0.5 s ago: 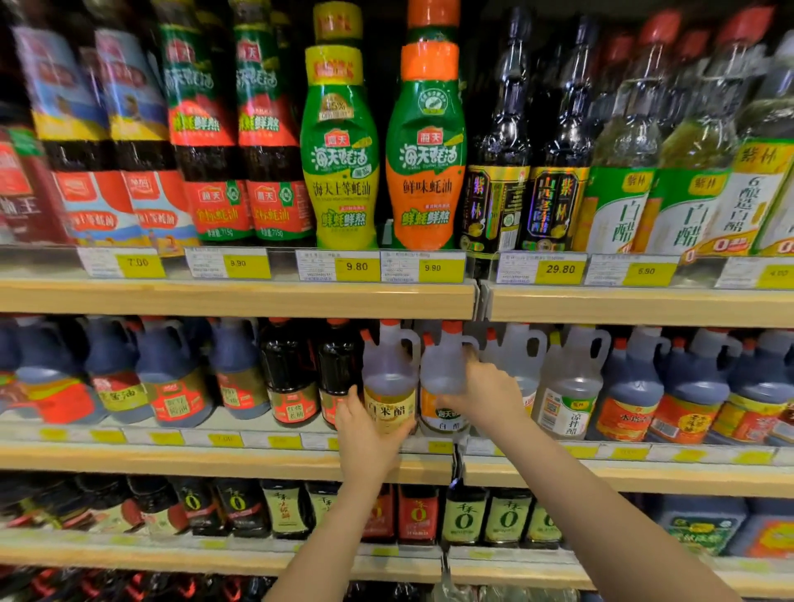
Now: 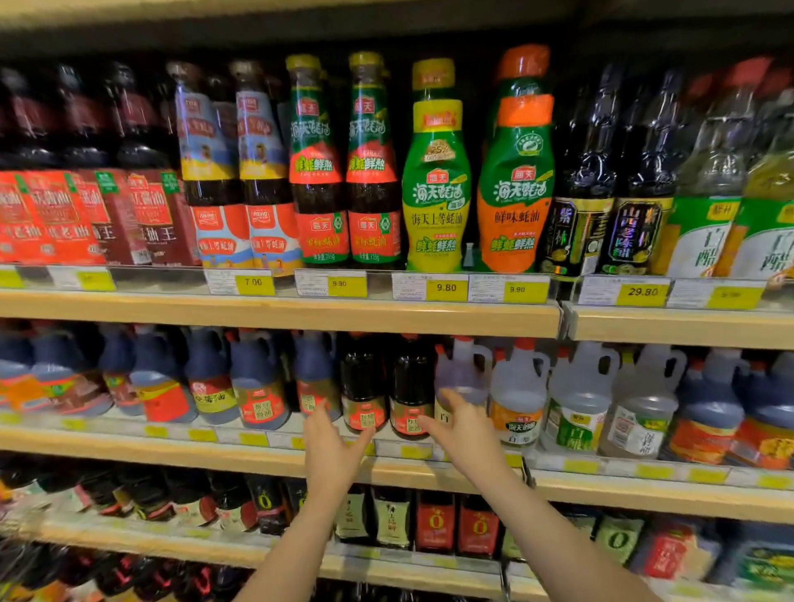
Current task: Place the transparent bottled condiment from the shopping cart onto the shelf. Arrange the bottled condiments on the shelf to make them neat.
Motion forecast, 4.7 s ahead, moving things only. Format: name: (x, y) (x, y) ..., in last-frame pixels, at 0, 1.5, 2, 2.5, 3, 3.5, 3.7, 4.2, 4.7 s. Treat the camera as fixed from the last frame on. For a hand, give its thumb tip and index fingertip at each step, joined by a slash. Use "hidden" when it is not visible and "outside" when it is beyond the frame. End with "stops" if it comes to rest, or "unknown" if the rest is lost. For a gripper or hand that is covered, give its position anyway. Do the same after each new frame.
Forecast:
soy sauce jug with red and olive label: (316, 376) (316, 376) (316, 376) (312, 372) (311, 374) (301, 379) (300, 380) (295, 383) (295, 383)
left hand: (371, 425)/(326, 403) (377, 419)/(332, 392) (270, 410)/(220, 380) (272, 407)/(238, 385) (274, 408)/(236, 388) (272, 407)/(235, 385) (270, 411)/(227, 383) (198, 400)/(173, 376) (147, 408)/(114, 382)
right hand: (419, 411)/(438, 380) (382, 394)/(416, 405) (281, 393)/(319, 360) (283, 363)/(324, 346) (288, 377)/(324, 348) (274, 388)/(318, 352) (275, 395)/(313, 376) (245, 367)/(284, 348) (152, 371)/(198, 356)

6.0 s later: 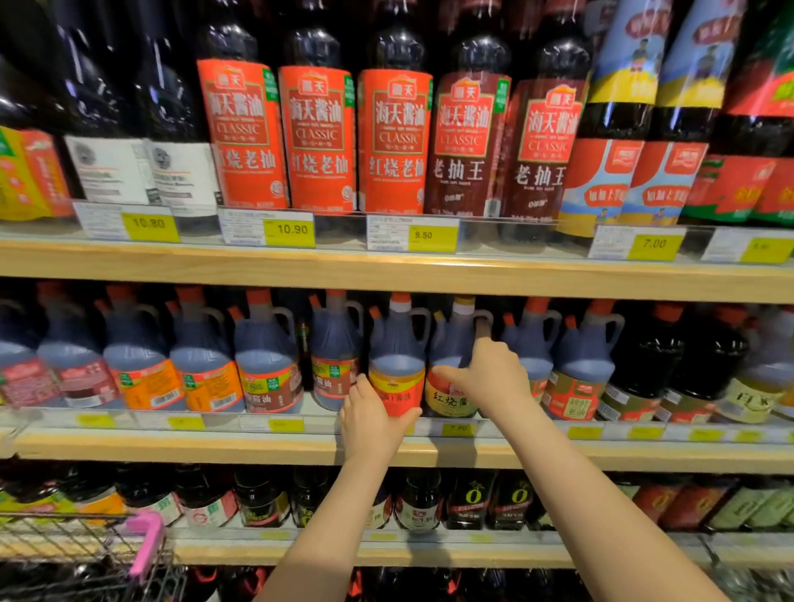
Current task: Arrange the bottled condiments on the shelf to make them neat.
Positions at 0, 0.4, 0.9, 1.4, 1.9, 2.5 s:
left hand: (416, 404)/(361, 373) (288, 393)/(220, 372) (303, 388)/(235, 374) (301, 392)/(238, 381) (292, 397)/(234, 377) (365, 396)/(331, 350)
right hand: (437, 363)/(474, 356) (317, 373)/(358, 338) (308, 336)/(355, 311) (307, 343)/(353, 314) (308, 364)/(350, 332) (373, 358)/(422, 336)

